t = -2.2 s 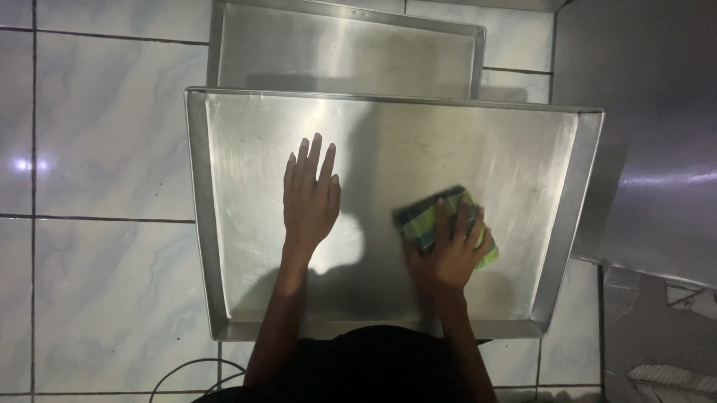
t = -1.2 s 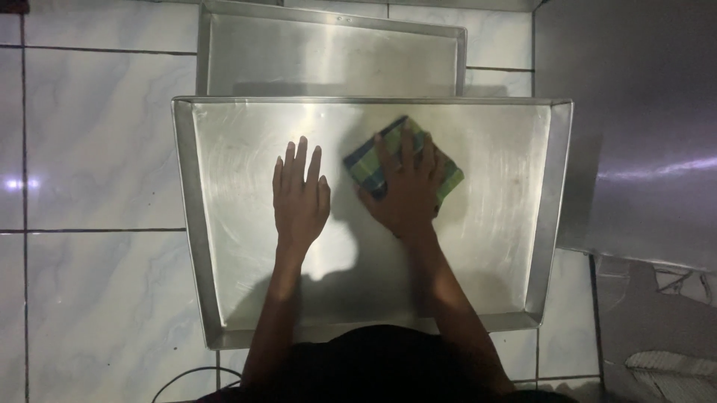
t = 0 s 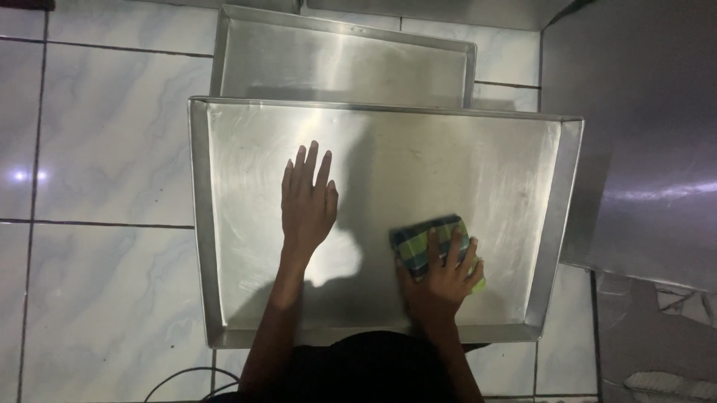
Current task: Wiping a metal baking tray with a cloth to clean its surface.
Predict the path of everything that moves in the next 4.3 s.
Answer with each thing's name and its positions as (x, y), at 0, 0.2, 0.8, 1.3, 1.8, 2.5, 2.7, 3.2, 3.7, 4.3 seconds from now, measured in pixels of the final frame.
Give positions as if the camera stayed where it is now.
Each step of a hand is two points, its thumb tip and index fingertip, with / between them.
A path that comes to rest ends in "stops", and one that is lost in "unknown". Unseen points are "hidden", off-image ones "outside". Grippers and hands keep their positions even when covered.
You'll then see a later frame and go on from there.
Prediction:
green plaid cloth: (437, 257) (444, 251) (463, 187) (461, 159) (427, 191) (400, 255) (400, 254) (400, 235) (406, 178) (407, 157)
right hand: (396, 259)/(430, 232) (404, 245)/(442, 220) (430, 173)/(471, 151) (428, 143)/(469, 118) (390, 206)/(402, 167) (380, 288)/(367, 252) (380, 284)/(366, 247) (383, 264)/(366, 225) (394, 213)/(380, 174) (379, 190)/(379, 144)

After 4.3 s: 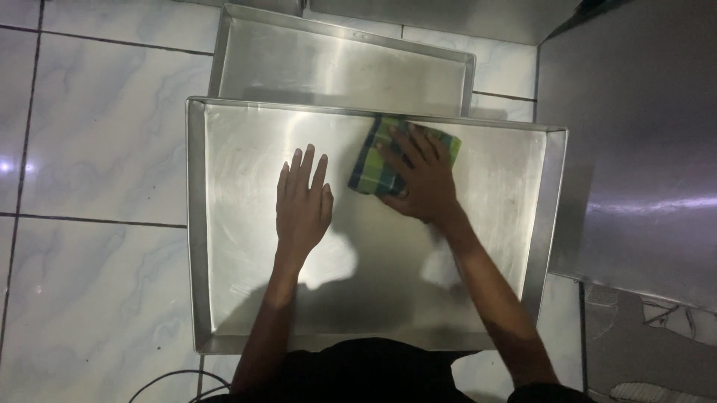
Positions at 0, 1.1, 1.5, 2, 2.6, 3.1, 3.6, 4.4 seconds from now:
green plaid cloth: (403, 159) (401, 249) (399, 253) (399, 234) (406, 168) (406, 163) (404, 194) (399, 235)
right hand: (374, 191)/(375, 145) (382, 262)/(410, 227) (379, 261)/(386, 238) (365, 247)/(388, 209) (375, 184)/(396, 141) (381, 177)/(396, 130) (402, 209)/(437, 170) (361, 263)/(383, 225)

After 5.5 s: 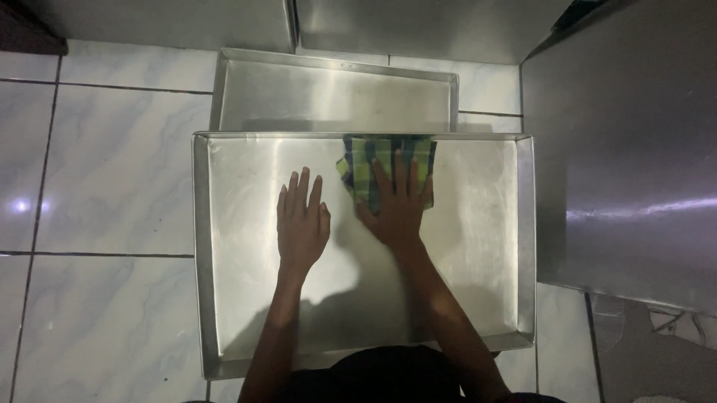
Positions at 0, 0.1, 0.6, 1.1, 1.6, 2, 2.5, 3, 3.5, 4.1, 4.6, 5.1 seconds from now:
green plaid cloth: (388, 174) (388, 173) (388, 174) (393, 193) (391, 237) (391, 232) (389, 197) (389, 185) (387, 212) (385, 224) (388, 225) (391, 227)
right hand: (359, 201)/(373, 162) (360, 195)/(373, 155) (358, 197)/(373, 160) (368, 230)/(385, 197) (367, 285)/(384, 249) (364, 267)/(372, 229) (361, 228)/(371, 190) (360, 208)/(372, 171) (362, 236)/(376, 202) (400, 197)/(394, 185) (407, 191)/(402, 187) (411, 179)/(404, 183)

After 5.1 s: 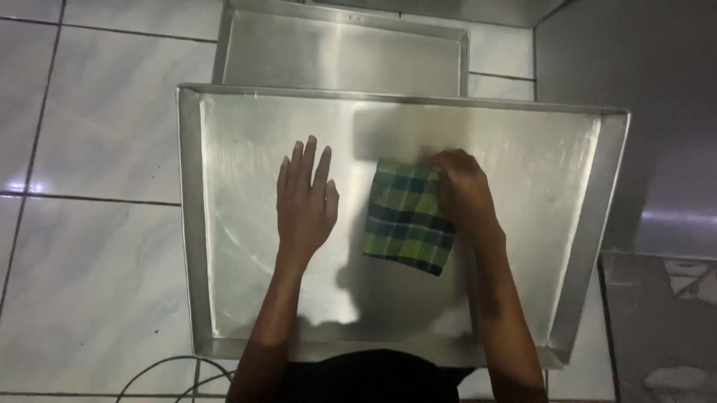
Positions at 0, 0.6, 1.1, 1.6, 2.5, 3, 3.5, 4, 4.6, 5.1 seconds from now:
green plaid cloth: (410, 216) (401, 217) (402, 219) (398, 212) (395, 207) (396, 211) (395, 207) (395, 213) stops
large metal baking tray: (392, 229) (380, 232) (382, 231) (380, 222) (383, 225) (380, 225) (380, 221) (379, 224) (380, 223) (375, 227)
left hand: (329, 181)/(329, 149) (343, 173)/(348, 144) (391, 177)/(391, 174) (381, 168)/(381, 163) (370, 160)/(372, 159) (375, 162)/(376, 163) (372, 162)/(374, 162) (373, 164)/(374, 166) (373, 164)/(371, 164) (429, 225)/(435, 197)
right hand: (437, 162)/(428, 166) (448, 154)/(438, 157) (452, 162)/(438, 173) (442, 157)/(439, 168) (422, 173)/(425, 163) (443, 168)/(436, 175) (412, 185)/(419, 159) (419, 175)/(414, 176) (444, 162)/(441, 158) (469, 162)/(462, 161)

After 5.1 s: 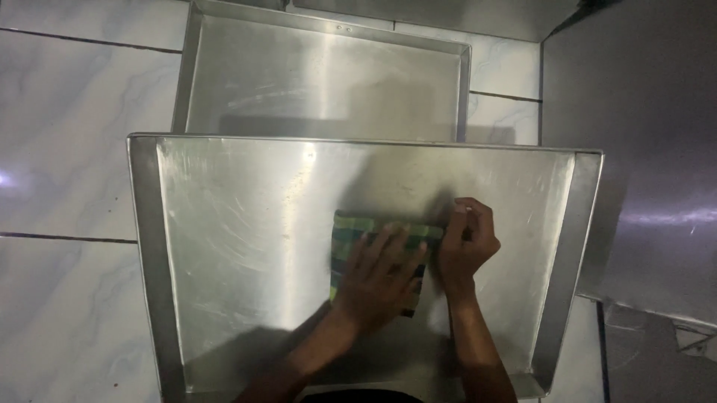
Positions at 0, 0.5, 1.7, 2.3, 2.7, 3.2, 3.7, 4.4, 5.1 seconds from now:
green plaid cloth: (381, 262) (380, 259) (316, 220) (291, 216) (322, 219) (333, 218) (337, 219) (355, 237) (362, 243)
left hand: (420, 269)/(427, 245) (422, 293)/(425, 240) (370, 242)/(355, 193) (331, 213)/(330, 184) (360, 217)/(366, 201) (367, 217)/(378, 200) (364, 217)/(366, 183) (385, 254)/(386, 213) (391, 261)/(393, 218)
right hand: (464, 205)/(457, 203) (458, 201)/(450, 200) (446, 204)/(441, 202) (439, 203)/(432, 203) (435, 205)/(429, 203) (430, 208)/(428, 208) stops

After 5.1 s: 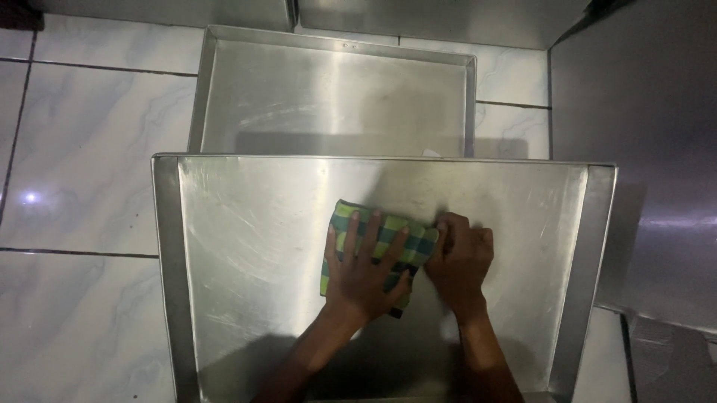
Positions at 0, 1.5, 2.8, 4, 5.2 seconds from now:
green plaid cloth: (375, 256) (322, 224) (330, 228) (383, 285) (326, 248)
large metal baking tray: (380, 298) (374, 302) (372, 301) (367, 295) (364, 290)
left hand: (405, 273)/(406, 231) (344, 221)/(335, 183) (355, 231)/(349, 193) (414, 325)/(433, 277) (370, 252)/(353, 206)
right hand: (440, 220)/(436, 222) (488, 233)/(477, 262) (436, 218)/(433, 242) (441, 225)/(441, 245) (449, 223)/(443, 249)

